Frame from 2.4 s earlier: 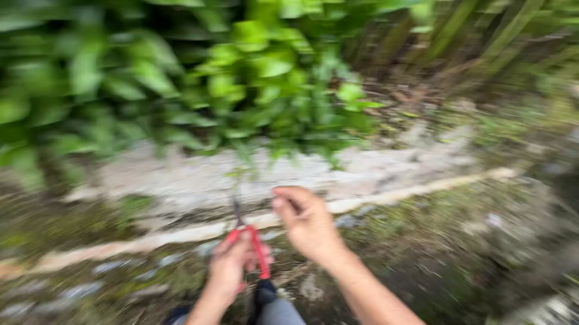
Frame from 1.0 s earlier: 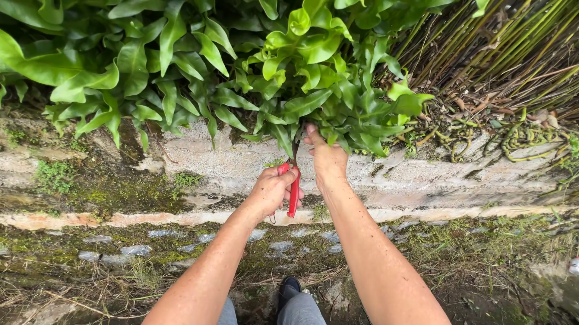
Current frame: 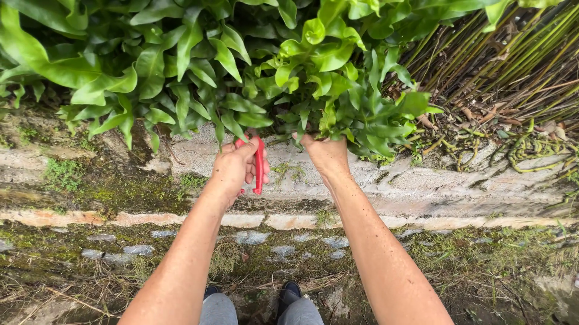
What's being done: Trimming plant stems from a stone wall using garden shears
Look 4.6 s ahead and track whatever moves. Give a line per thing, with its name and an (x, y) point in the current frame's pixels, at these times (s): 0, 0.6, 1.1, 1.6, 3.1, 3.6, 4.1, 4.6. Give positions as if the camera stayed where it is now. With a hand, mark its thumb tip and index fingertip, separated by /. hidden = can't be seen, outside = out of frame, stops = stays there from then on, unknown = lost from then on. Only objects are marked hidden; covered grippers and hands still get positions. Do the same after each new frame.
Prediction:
red-handled garden shears: (253, 153) (273, 186) (282, 198) (254, 190) (243, 194) (278, 261) (286, 247) (298, 185)
small fern sprig: hidden hidden hidden (287, 139) (293, 242) hidden hidden hidden
left hand: (253, 140)/(263, 155) (273, 182)/(286, 193) (281, 200)/(295, 211) (254, 191)/(264, 200) (247, 199)/(250, 206) (283, 258)/(282, 270) (290, 246)/(292, 256) (300, 186)/(307, 199)
right hand: (297, 140)/(308, 128) (302, 124)/(312, 125) (300, 135)/(297, 144) (293, 129)/(273, 136) (289, 231)/(291, 240) unknown

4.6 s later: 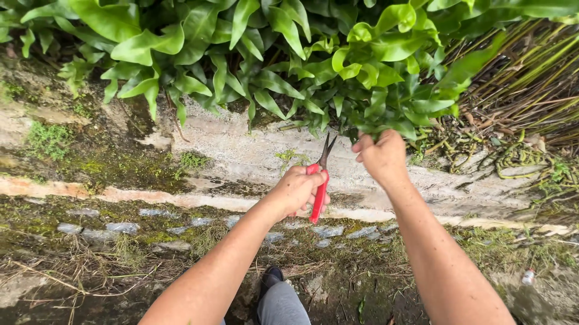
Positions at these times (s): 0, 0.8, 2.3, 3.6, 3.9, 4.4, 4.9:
red-handled garden shears: (320, 173) (317, 160) (324, 146) (319, 151) (319, 145) (321, 154) (342, 163)
bunch of crinkled fern fronds: (407, 108) (397, 118) (386, 115) (402, 136) (392, 148) (393, 154) (423, 101)
left hand: (323, 175)/(328, 188) (321, 162)/(315, 173) (332, 157)/(311, 160) (328, 156)/(318, 162) (330, 153)/(311, 156) (327, 160)/(317, 167) (352, 165)/(343, 176)
right hand: (362, 145)/(352, 151) (338, 150)/(335, 153) (346, 142)/(345, 142) (355, 133)/(357, 127) (352, 143)/(354, 138) (361, 158)/(354, 160) (389, 110)/(381, 120)

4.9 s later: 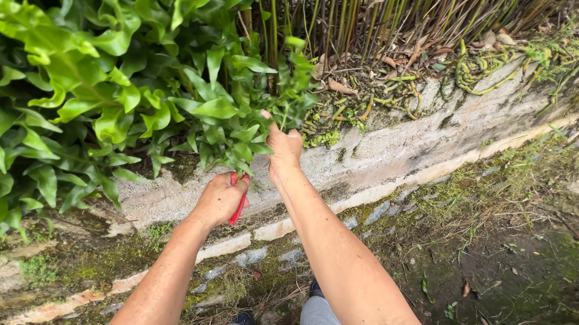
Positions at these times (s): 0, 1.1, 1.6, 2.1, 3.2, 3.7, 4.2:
red-handled garden shears: (239, 186) (240, 175) (251, 240) (295, 248) (215, 258) (241, 205) (262, 174)
bunch of crinkled fern fronds: (294, 86) (299, 119) (478, 228) hidden hidden hidden hidden
long lobed fern fronds: hidden hidden hidden hidden hidden (282, 85) (309, 59)
left hand: (249, 184)/(250, 197) (250, 169)/(249, 196) (257, 237)/(261, 244) (299, 247)/(304, 254) (219, 260)/(230, 265) (246, 203)/(254, 212) (263, 167)/(270, 178)
right hand: (263, 113)/(270, 123) (272, 139)/(274, 140) (437, 228)/(413, 221) unknown

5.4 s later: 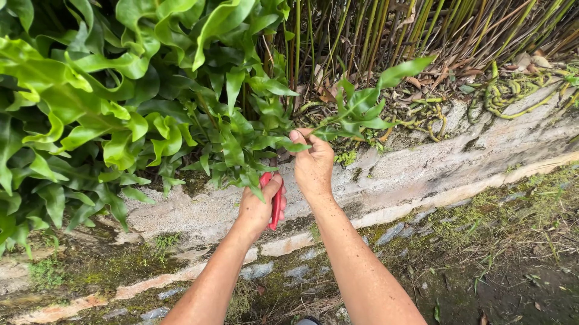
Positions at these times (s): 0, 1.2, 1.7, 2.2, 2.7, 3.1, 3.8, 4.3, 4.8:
red-handled garden shears: (272, 188) (266, 192) (275, 277) (302, 270) (280, 193) (282, 180) (282, 179) (287, 170) (291, 161)
long lobed fern fronds: (366, 104) (292, 103) (508, 256) hidden hidden hidden hidden hidden hidden
small leafy fern cutting: hidden hidden hidden hidden hidden hidden (345, 78) (299, 86) (350, 72)
left hand: (278, 177)/(287, 192) (264, 180)/(277, 194) (279, 275)/(288, 285) (302, 268)/(315, 274) (279, 187)/(291, 197) (279, 173)/(294, 184) (281, 176)/(295, 187) (288, 164)/(299, 178) (290, 155)/(308, 170)
right hand: (297, 134)/(290, 131) (277, 146)/(275, 139) (420, 243)/(426, 228) outside (276, 153)/(285, 138) (270, 123)/(270, 118) (324, 117)/(324, 102) (285, 126)/(285, 128) (325, 100)/(314, 110)

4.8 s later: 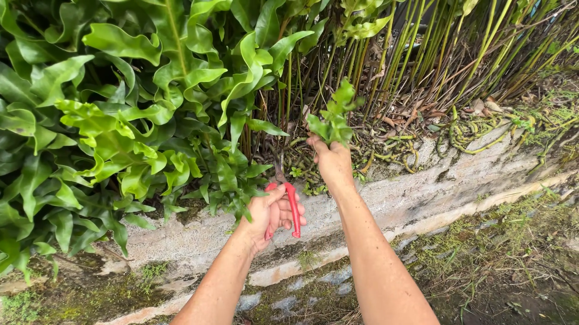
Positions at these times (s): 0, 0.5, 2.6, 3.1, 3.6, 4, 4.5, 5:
red-handled garden shears: (284, 190) (288, 181) hidden hidden outside outside (223, 305) (230, 266)
small leafy fern cutting: (335, 116) (289, 116) hidden hidden hidden hidden hidden hidden
left hand: (283, 185)/(299, 198) (287, 168)/(302, 182) unknown
right hand: (314, 138)/(304, 145) (287, 133)/(281, 127) unknown

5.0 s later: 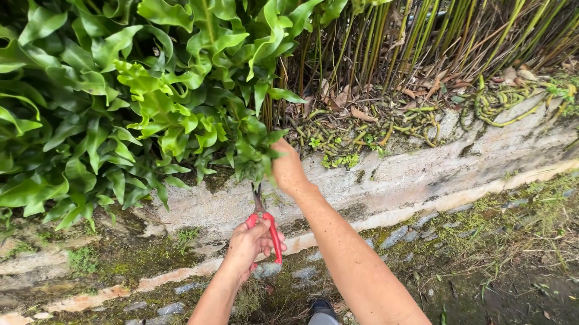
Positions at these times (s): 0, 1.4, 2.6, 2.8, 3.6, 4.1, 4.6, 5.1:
red-handled garden shears: (261, 219) (254, 222) (241, 190) (241, 180) (250, 197) (242, 194) (243, 196) (265, 276)
bunch of dark pointed fern leaves: (258, 153) (245, 161) (295, 153) (295, 154) (294, 155) (299, 154) (321, 155) hidden
left hand: (268, 224)/(275, 225) (257, 222)/(268, 230) (246, 186)/(251, 196) (246, 181)/(250, 193) (254, 195)/(260, 204) (247, 192)/(252, 201) (249, 199)/(255, 209) (268, 277)/(275, 280)
right hand: (272, 146)/(260, 143) (244, 178)/(246, 156) (272, 158)/(274, 156) (273, 161)/(274, 156) (273, 162)/(274, 157) (274, 158)/(277, 155) (293, 162)/(296, 159) unknown

